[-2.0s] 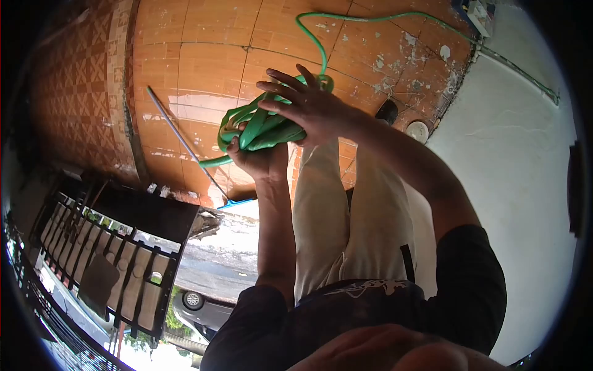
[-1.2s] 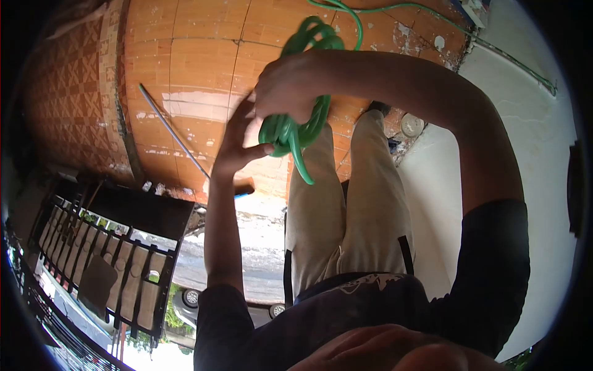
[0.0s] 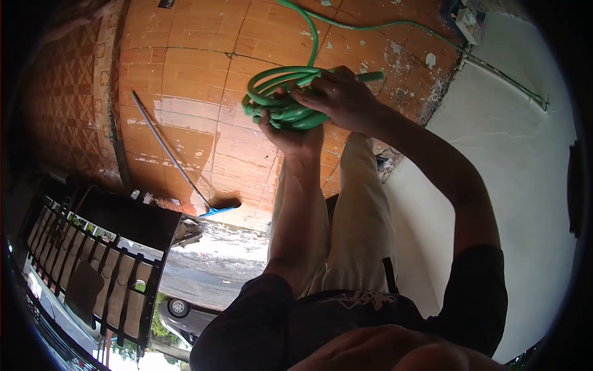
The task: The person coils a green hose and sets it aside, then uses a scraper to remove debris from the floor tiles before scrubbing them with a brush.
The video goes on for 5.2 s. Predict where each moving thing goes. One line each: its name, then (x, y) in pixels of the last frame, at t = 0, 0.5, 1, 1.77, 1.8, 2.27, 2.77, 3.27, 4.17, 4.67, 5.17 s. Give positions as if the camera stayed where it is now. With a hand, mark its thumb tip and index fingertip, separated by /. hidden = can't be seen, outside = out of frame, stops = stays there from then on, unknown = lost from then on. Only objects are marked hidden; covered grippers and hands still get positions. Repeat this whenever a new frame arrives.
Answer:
green garden hose: (285, 98) (354, 99) (341, 121) (231, 274) (226, 274) (272, 263) (228, 249) (307, 133) (381, 119) (385, 107) (374, 91)
left hand: (262, 112)/(275, 89) (354, 151)/(354, 90) (362, 185)/(370, 141) (240, 368)/(226, 350) (238, 368)/(227, 353) (274, 352)/(284, 338) (237, 294)/(250, 277) (309, 154)/(334, 139) (407, 146)/(408, 131) (402, 129)/(406, 123) (383, 111)/(399, 96)
right hand: (321, 104)/(296, 94) (380, 104)/(364, 105) (410, 64)/(421, 47) (358, 85)/(359, 84) (358, 92)/(358, 91) (319, 59)/(321, 63) outside/(370, 2) (320, 92)/(331, 96) (380, 158)/(383, 145) (411, 160)/(413, 148) (441, 102)/(420, 80)

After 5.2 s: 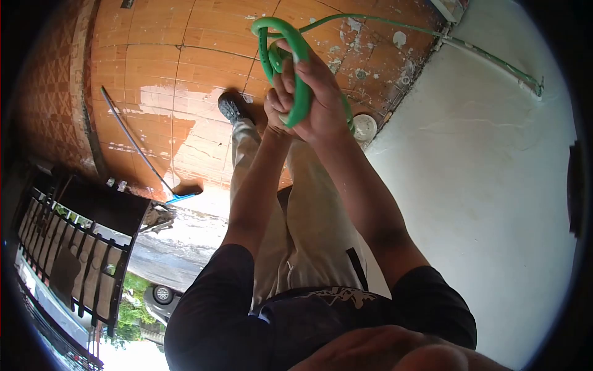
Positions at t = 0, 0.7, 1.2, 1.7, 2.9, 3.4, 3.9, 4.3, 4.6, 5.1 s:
green garden hose: (289, 70) (191, 86) (176, 54) (325, 41) (372, 12) (372, 12) (372, 12) (374, 15) (376, 16) (375, 34)
left hand: (271, 89)/(296, 70) (145, 109)/(159, 75) (103, 99)/(132, 66) (302, 30)/(362, 37) (220, 125)/(212, 127) (223, 190)/(220, 192) (245, 104)/(245, 103) (246, 64)/(247, 65) (320, 18)/(320, 20) (355, 9)/(356, 15)
right hand: (306, 60)/(278, 41) (285, 100)/(282, 105) (246, 76)/(229, 76) (360, 80)/(348, 70) (419, 83)/(420, 78) (373, 39)/(374, 34) (326, 6)/(332, 4) (340, 8)/(349, 7) (386, 18)/(386, 21) (386, 44)/(385, 45)

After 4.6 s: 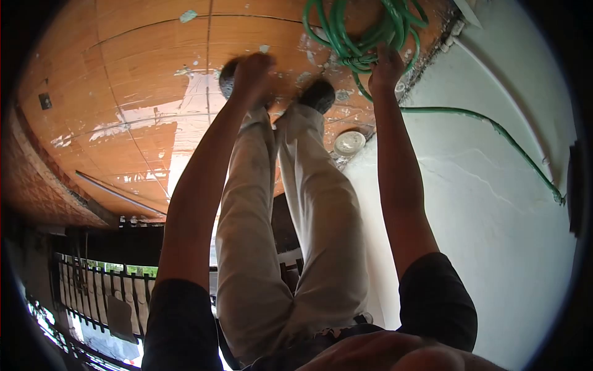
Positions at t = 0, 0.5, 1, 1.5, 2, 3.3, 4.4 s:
green garden hose: (361, 28) (361, 50) (364, 57) (374, 60) (376, 61) (384, 40) (384, 40)
left hand: (271, 63)/(272, 61) (326, 17)/(329, 23) (317, 29)/(325, 39) (331, 38)/(343, 42) (328, 28)/(320, 28) (198, 176)/(193, 175) (226, 288)/(226, 284)
right hand: (379, 43)/(379, 44) (377, 64)/(376, 62) (390, 63)/(395, 65) (339, 82)/(344, 78) (353, 75)/(358, 73) (363, 168)/(364, 154) (330, 262)/(336, 250)

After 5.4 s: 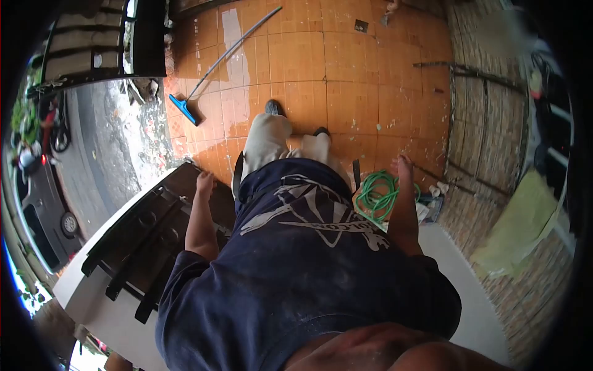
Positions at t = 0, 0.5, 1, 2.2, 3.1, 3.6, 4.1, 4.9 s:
flat rectangular scraper: (361, 26) (361, 26) (361, 26) (389, 130) (389, 176) (401, 173) (412, 155) (399, 140)
left hand: (213, 172)/(214, 172) (205, 115)/(207, 116) (242, 142)/(242, 149) (239, 110)/(239, 116) (255, 158)/(251, 171) (358, 152)/(350, 155) (361, 144)/(356, 143) (356, 149)/(349, 147)
right hand: (399, 155)/(399, 155) (365, 134)/(365, 134) (353, 65)/(354, 60) (392, 123)/(392, 127) (392, 176)/(392, 175) (404, 174)/(405, 178) (413, 155)/(417, 154) (400, 139)/(404, 139)

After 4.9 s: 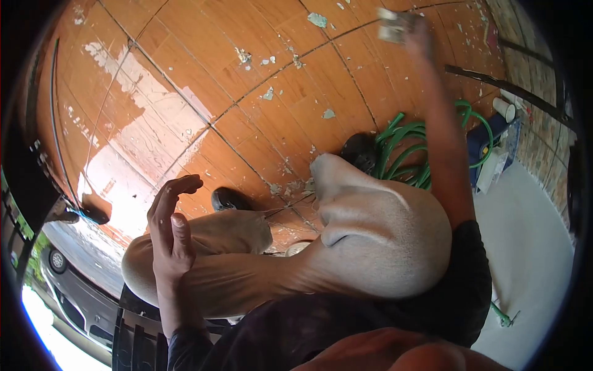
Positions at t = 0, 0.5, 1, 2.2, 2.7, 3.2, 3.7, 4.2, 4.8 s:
flat rectangular scraper: (396, 26) (416, 11) (298, 28) (247, 149) (312, 87) (379, 81) (373, 84) (366, 82) (366, 49)
left hand: (175, 213)/(197, 180) (193, 203)/(203, 175) (185, 210)/(194, 178) (160, 211)/(181, 176) (165, 203)/(187, 174) (173, 198)/(195, 167) (197, 189)/(209, 163) (224, 181)/(228, 157) (221, 182)/(222, 158)
right hand: (397, 21)/(404, 17) (422, 6)/(431, 6) (309, 16)/(316, 5) (264, 148)/(266, 139) (325, 80)/(339, 68) (389, 87)/(405, 74) (378, 98)/(386, 76) (358, 94)/(362, 87) (350, 66)/(352, 64)

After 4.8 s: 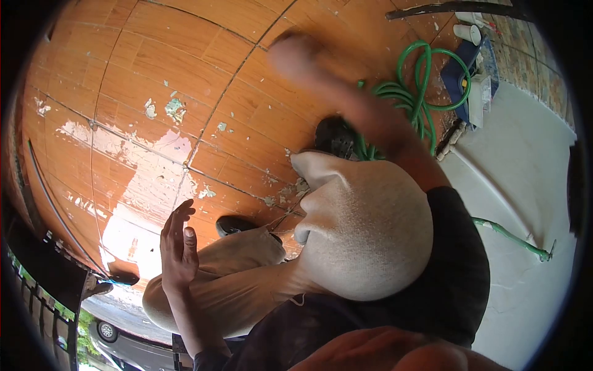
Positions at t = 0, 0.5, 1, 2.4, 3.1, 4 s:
flat rectangular scraper: (285, 39) (379, 45) (374, 29) (336, 23) outside (259, 1)
left hand: (188, 227)/(191, 202) (192, 223)/(197, 201) (193, 218)/(196, 198) (192, 234)/(189, 207) (203, 223)/(195, 199) (230, 241)/(224, 230)
right hand: (286, 60)/(288, 57) (370, 57)/(373, 55) (367, 37)/(369, 35) (338, 33)/(339, 31) (329, 7)/outside (264, 3)/outside

